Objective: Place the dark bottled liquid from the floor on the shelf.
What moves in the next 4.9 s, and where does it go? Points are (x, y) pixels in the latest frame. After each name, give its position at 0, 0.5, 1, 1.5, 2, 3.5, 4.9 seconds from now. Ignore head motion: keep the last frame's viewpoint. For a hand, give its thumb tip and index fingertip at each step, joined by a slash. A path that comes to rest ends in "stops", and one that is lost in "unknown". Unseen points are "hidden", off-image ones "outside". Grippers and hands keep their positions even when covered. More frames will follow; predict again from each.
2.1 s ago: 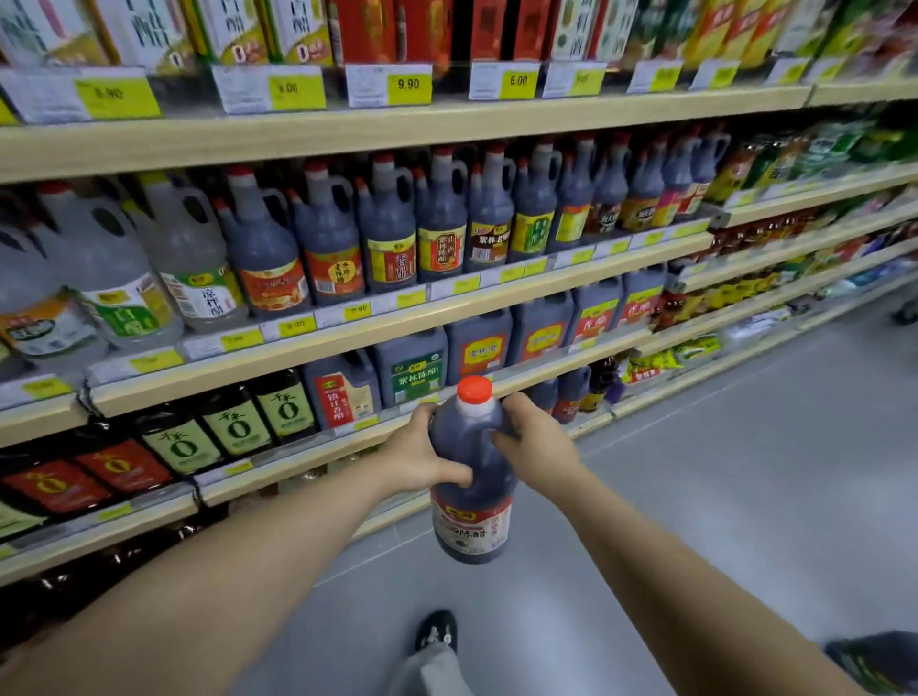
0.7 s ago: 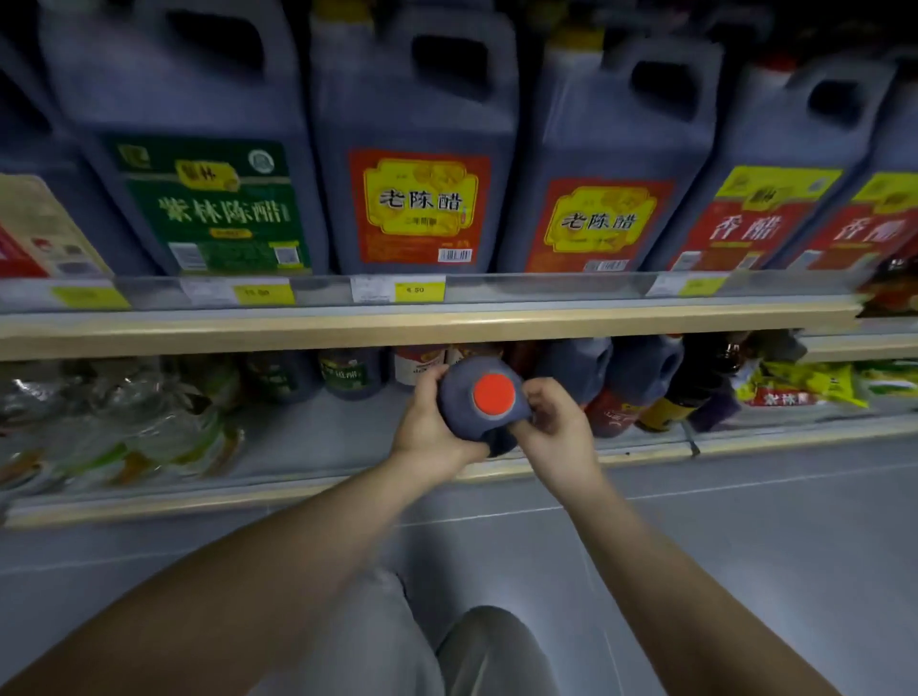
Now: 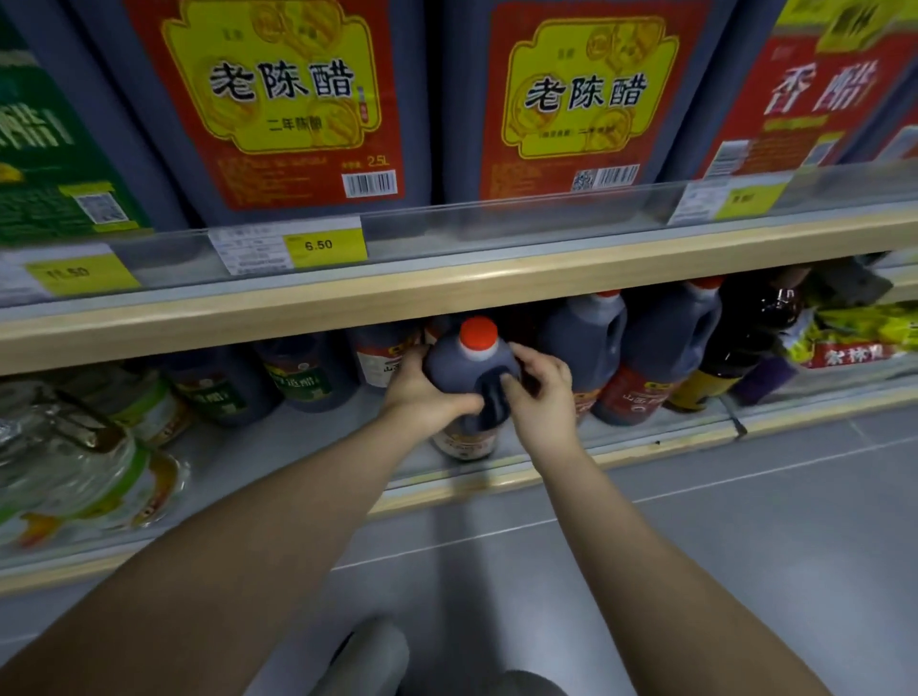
red-capped dark vinegar jug: (470, 390) (497, 382) (491, 396) stops
left hand: (482, 403)/(436, 349) (523, 385)/(456, 344) (464, 415)/(425, 376) unknown
right hand: (509, 383)/(509, 349) (531, 417)/(517, 391) (551, 455)/(547, 398) unknown

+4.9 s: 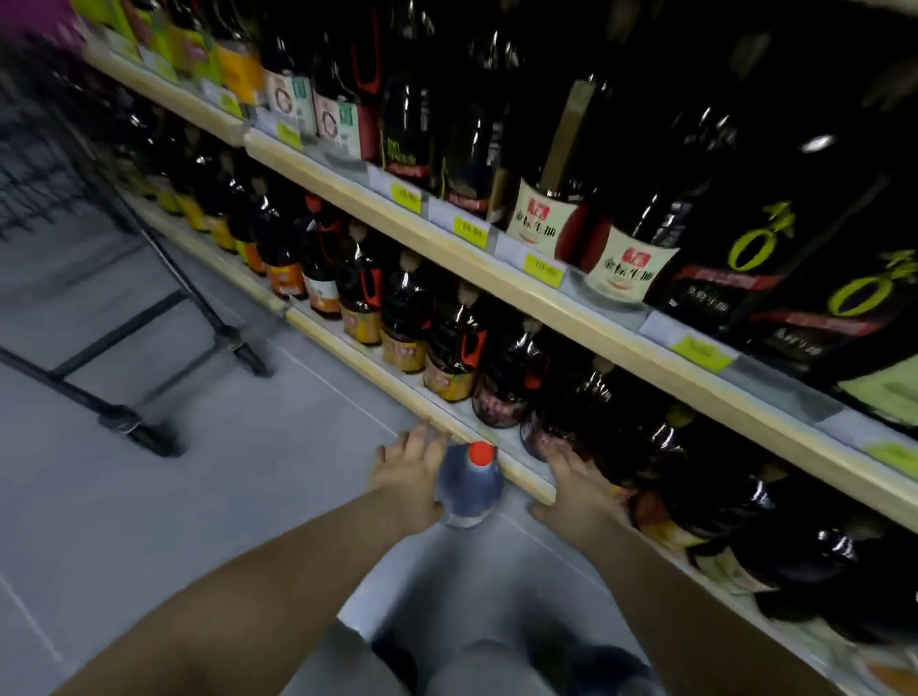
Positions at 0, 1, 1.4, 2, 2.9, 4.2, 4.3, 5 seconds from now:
red-capped dark vinegar jug: (469, 484) (472, 505) (488, 528) (892, 427) hidden hidden hidden hidden
left hand: (443, 501)/(442, 424) (483, 524)/(472, 462) (490, 523)/(489, 464) outside unknown
right hand: (528, 499)/(545, 437) (489, 500)/(488, 500) (502, 498)/(507, 503) outside unknown

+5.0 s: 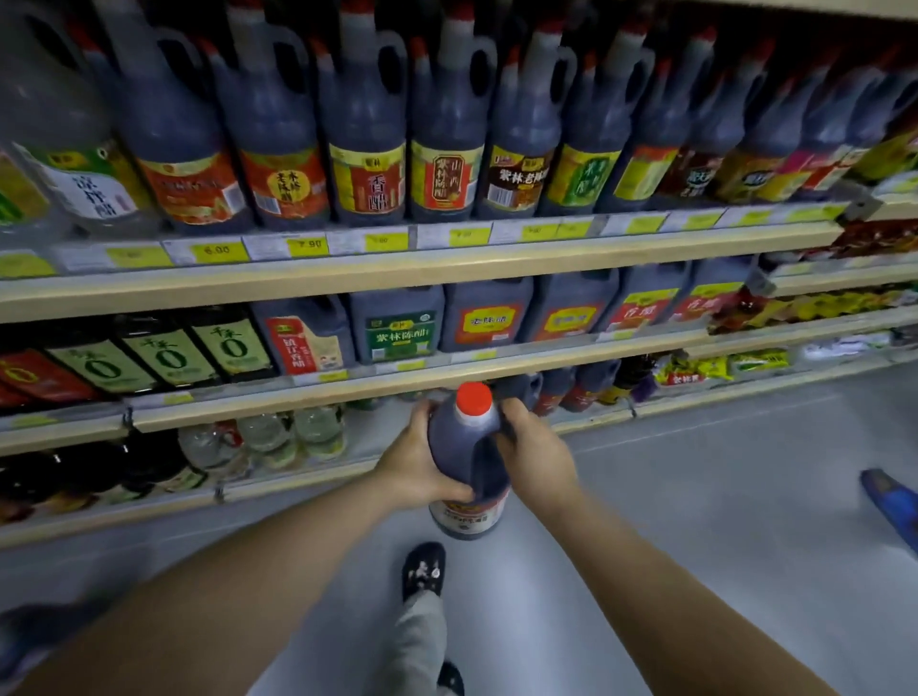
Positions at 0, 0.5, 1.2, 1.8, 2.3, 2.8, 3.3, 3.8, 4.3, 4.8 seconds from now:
red-capped dark vinegar jug: (469, 462) (488, 425) (476, 410) (476, 397) (473, 394) (473, 393) (467, 408) stops
left hand: (482, 496)/(439, 400) (503, 455)/(478, 398) (489, 435)/(465, 393) (484, 409)/(457, 370) (486, 406)/(453, 392) (482, 404)/(452, 391) (474, 414)/(460, 405) (424, 375)/(405, 352) (180, 677)/(10, 615) unknown
right hand: (499, 428)/(499, 417) (510, 414)/(504, 410) (492, 412)/(488, 400) (507, 402)/(510, 392) (506, 409)/(533, 396) (507, 408)/(529, 401) (497, 417)/(501, 409) (487, 370)/(483, 343) (282, 588)/(235, 446) outside

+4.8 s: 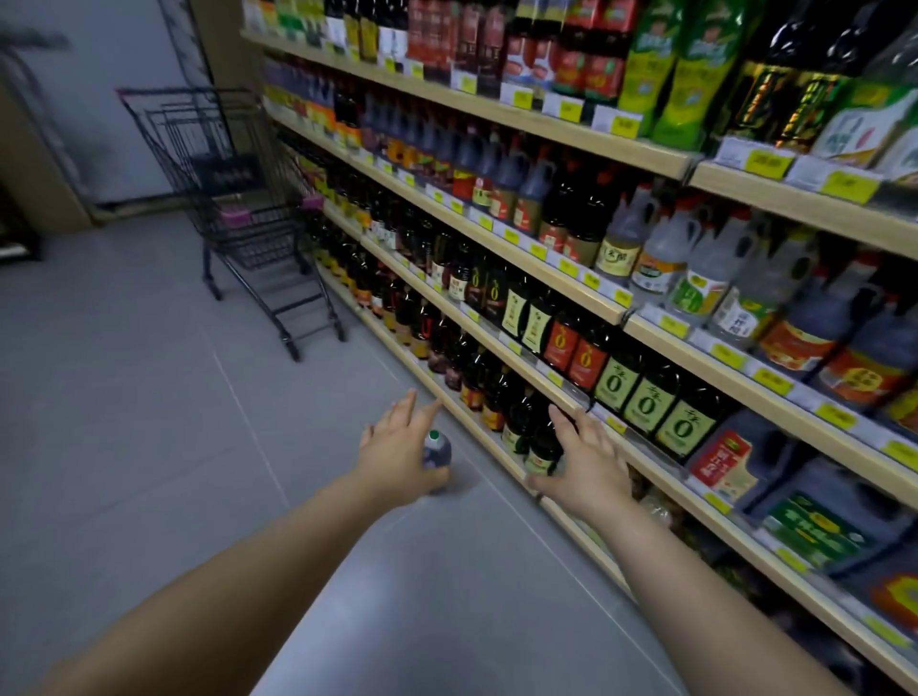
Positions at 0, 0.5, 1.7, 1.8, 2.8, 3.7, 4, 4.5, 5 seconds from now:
green-capped dark vinegar jug: (436, 456) (436, 456) (436, 456) (436, 456) (438, 471) (468, 411) (478, 376) (526, 392) (630, 439)
left hand: (447, 464)/(437, 395) (393, 407)/(391, 358) (391, 367)/(415, 356) (393, 383)/(415, 373) (421, 468)/(446, 445) (449, 405)/(487, 389) (457, 369)/(512, 353) (505, 383)/(574, 362) (614, 432)/(679, 416)
right hand: (526, 471)/(554, 400) (475, 413)/(496, 367) (419, 403)/(441, 410) (414, 418)/(431, 428) (437, 476)/(441, 475) (466, 411)/(477, 414) (479, 373)/(487, 381) (539, 392)/(549, 396) (654, 448)/(656, 448)

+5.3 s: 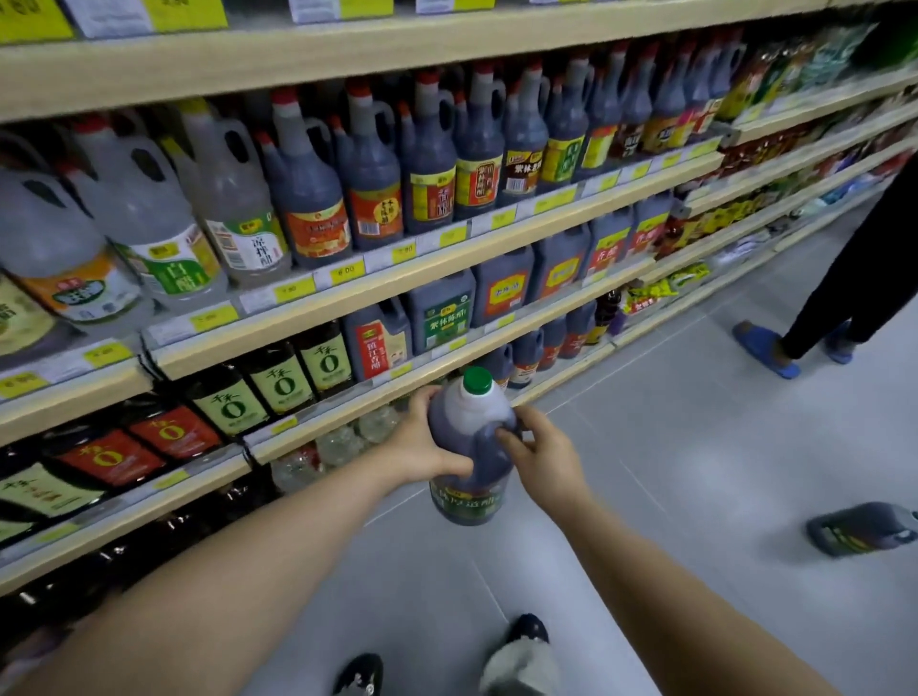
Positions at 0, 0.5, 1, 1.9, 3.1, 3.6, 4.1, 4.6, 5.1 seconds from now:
green-capped dark vinegar jug: (470, 446) (503, 417) (483, 392) (455, 391) stops
left hand: (470, 467)/(438, 387) (520, 420)/(471, 374) (511, 386)/(469, 364) (474, 404)/(443, 381) (520, 372)/(510, 372) (639, 304)/(628, 267) (758, 347)/(774, 299) outside outside
right hand: (499, 430)/(498, 424) (527, 388)/(523, 380) (504, 381)/(500, 376) (475, 387)/(472, 383) (527, 373)/(526, 342) (649, 329)/(672, 297) (805, 369)/(860, 349) outside outside

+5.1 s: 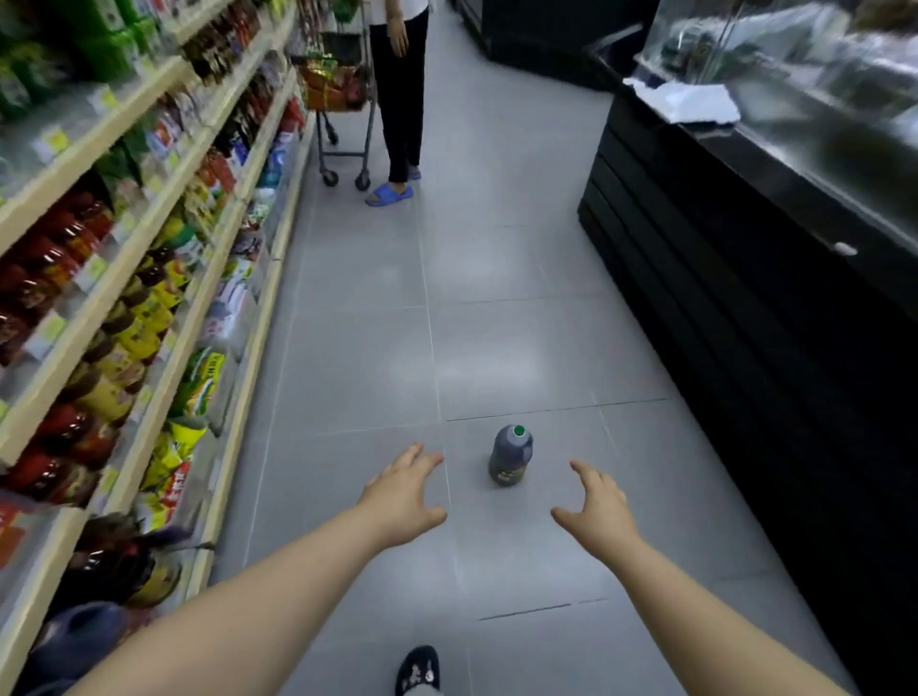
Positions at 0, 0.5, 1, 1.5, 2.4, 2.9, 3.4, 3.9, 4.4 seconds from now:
green-capped dark vinegar jug: (511, 455) (511, 455) (511, 455) (511, 455) (517, 456) (519, 391) (495, 355) (365, 540) outside
left hand: (443, 504)/(438, 446) (535, 427)/(516, 391) (540, 424)/(517, 399) (523, 454)/(503, 443) (522, 452)/(499, 435) (531, 384)/(490, 365) (531, 334)/(455, 315) (400, 538)/(293, 540) outside
right hand: (553, 507)/(573, 459) (629, 424)/(633, 394) (621, 399)/(614, 386) (557, 432)/(552, 426) (529, 440)/(529, 443) (540, 369)/(539, 372) (524, 322)/(524, 319) (389, 487)/(390, 475) outside

